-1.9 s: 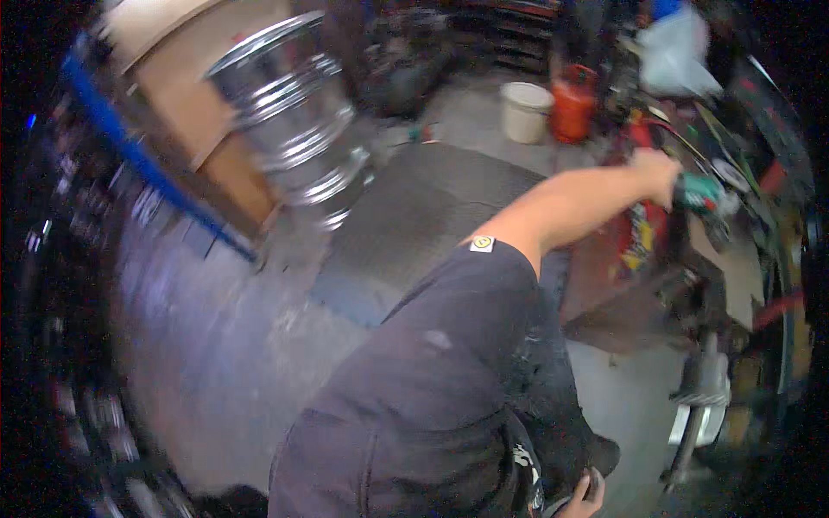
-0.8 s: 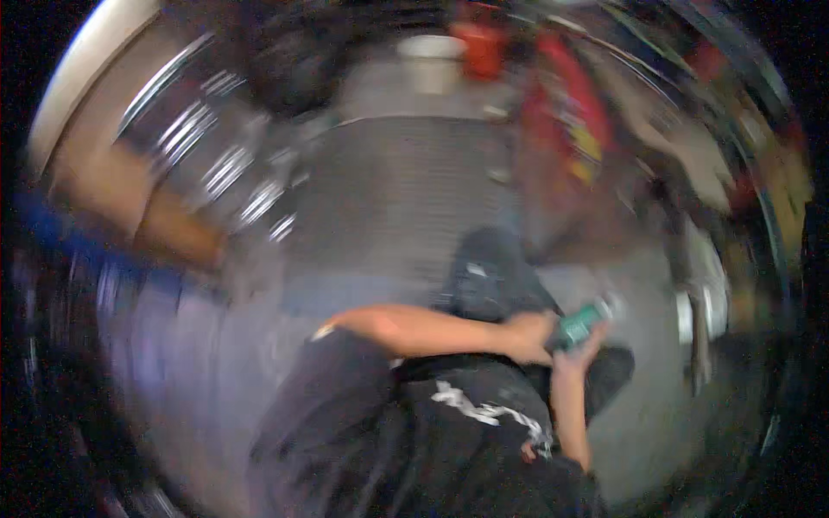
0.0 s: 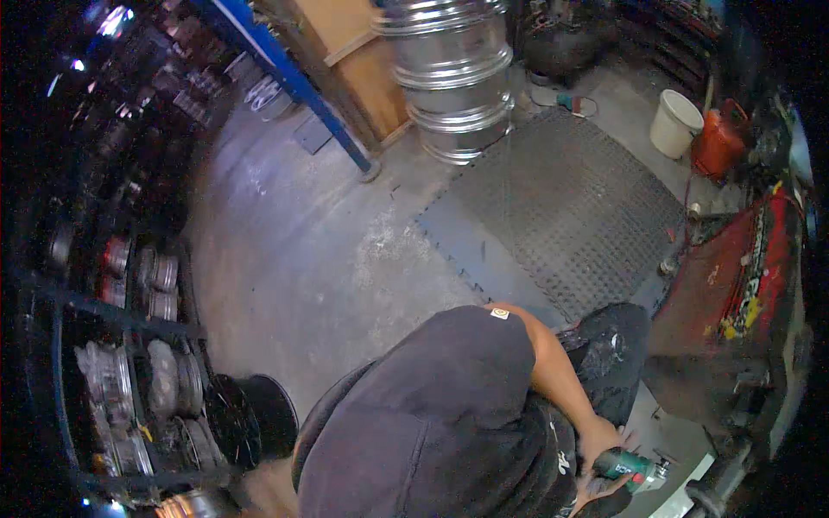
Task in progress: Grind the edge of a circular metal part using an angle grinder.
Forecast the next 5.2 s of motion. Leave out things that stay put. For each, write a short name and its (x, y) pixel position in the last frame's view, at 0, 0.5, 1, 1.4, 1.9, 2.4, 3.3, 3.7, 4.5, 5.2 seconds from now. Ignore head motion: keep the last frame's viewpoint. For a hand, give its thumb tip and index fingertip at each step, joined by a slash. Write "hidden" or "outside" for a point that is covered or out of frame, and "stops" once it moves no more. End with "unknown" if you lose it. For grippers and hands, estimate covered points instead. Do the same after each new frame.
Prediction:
green angle grinder: (632, 467) (636, 460) (637, 456) (625, 460) (619, 454) (622, 457) (622, 464) stops
left hand: (578, 475)/(629, 446) (580, 471)/(616, 446) (583, 471)/(618, 440) (575, 465)/(605, 440) (583, 442)/(620, 430) (579, 451)/(610, 434) (581, 455)/(618, 433) (579, 452)/(618, 436) stops
right hand: (632, 432)/(633, 415) (630, 430)/(632, 415) (627, 437)/(631, 425) (599, 456)/(606, 438) (606, 436)/(616, 428) (617, 451)/(627, 438) stops

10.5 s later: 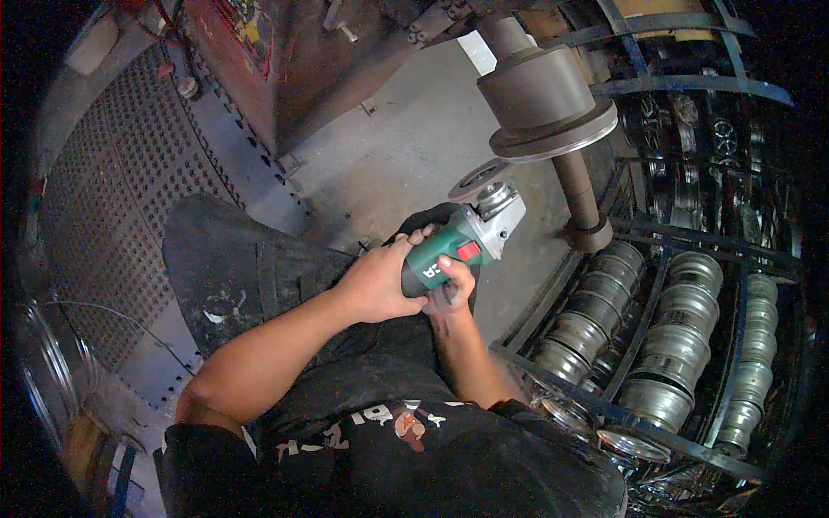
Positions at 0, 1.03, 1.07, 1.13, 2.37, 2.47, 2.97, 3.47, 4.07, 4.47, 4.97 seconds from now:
green angle grinder: (461, 247) (460, 247) (460, 247) (460, 247) (435, 235) (432, 235) (432, 234) (439, 239) (461, 245) stops
left hand: (423, 298)/(416, 236) (423, 300)/(416, 240) (423, 299)/(416, 239) (423, 299)/(416, 238) (409, 296)/(406, 242) (406, 294)/(406, 239) (408, 293)/(405, 240) (412, 294)/(409, 229) (423, 297)/(413, 241) stops

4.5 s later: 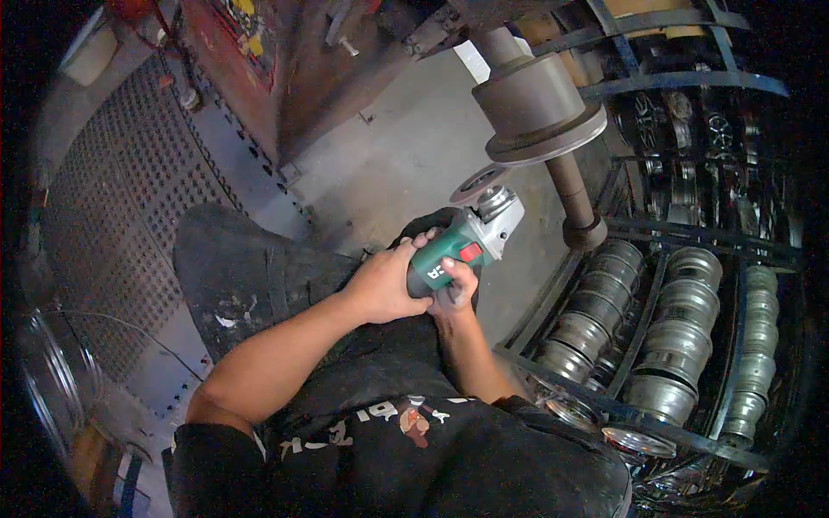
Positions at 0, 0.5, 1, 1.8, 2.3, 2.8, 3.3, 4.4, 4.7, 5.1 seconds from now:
green angle grinder: (464, 249) (462, 249) (463, 248) (460, 249) (435, 240) (428, 239) (427, 239) (449, 248) stops
left hand: (427, 299)/(412, 244) (427, 301)/(418, 246) (428, 300)/(420, 244) (426, 299)/(420, 241) (415, 296)/(411, 242) (410, 296)/(405, 243) (410, 295)/(405, 245) (425, 303)/(417, 242) stops
right hand: (448, 259)/(430, 235) (446, 263)/(430, 235) (447, 262)/(433, 233) (445, 262)/(429, 234) (422, 258)/(412, 228) (419, 258)/(412, 228) (419, 259)/(411, 226) (437, 265)/(423, 236) stops

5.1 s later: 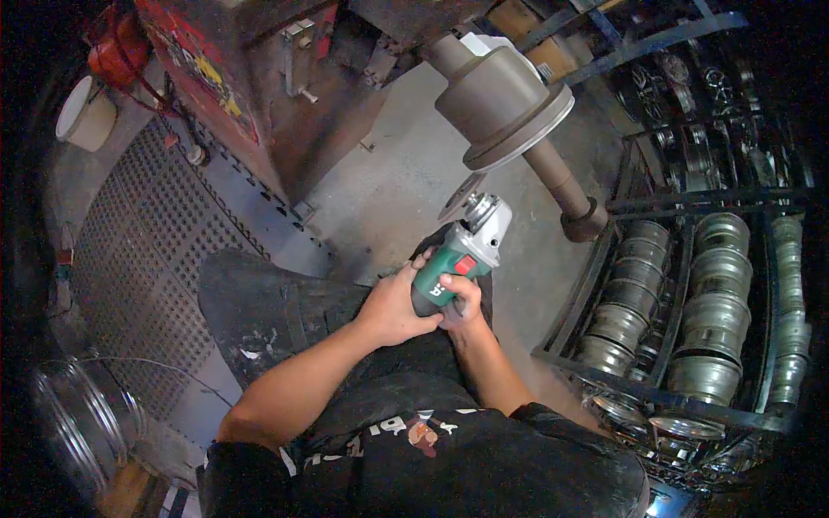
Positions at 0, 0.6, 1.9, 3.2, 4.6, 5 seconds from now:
green angle grinder: (459, 262) (459, 262) (459, 262) (439, 258) (434, 257) (441, 262)
right hand: (446, 278)/(429, 254) (446, 278)/(429, 254) (446, 278)/(430, 253) (426, 279)/(415, 253) stops

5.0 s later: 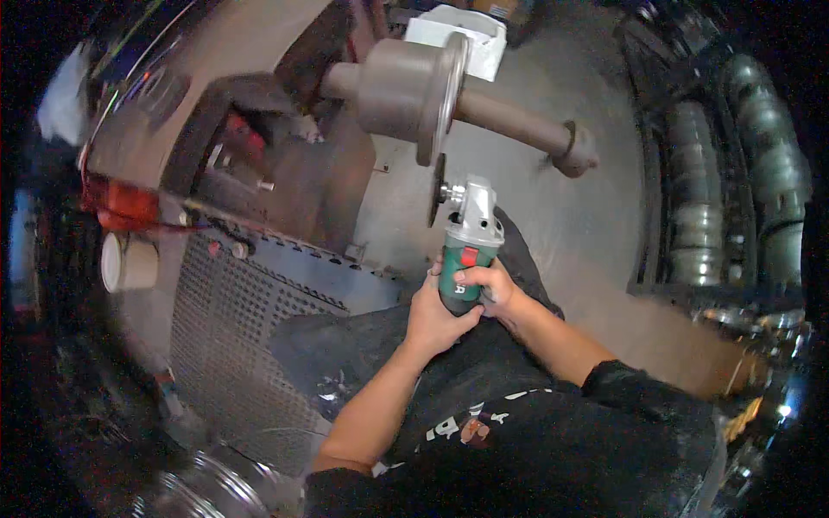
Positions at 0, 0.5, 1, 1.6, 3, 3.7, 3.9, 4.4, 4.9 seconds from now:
green angle grinder: (468, 253) (482, 247) stops
right hand: (458, 277)/(439, 256) (470, 272)/(452, 254) stops

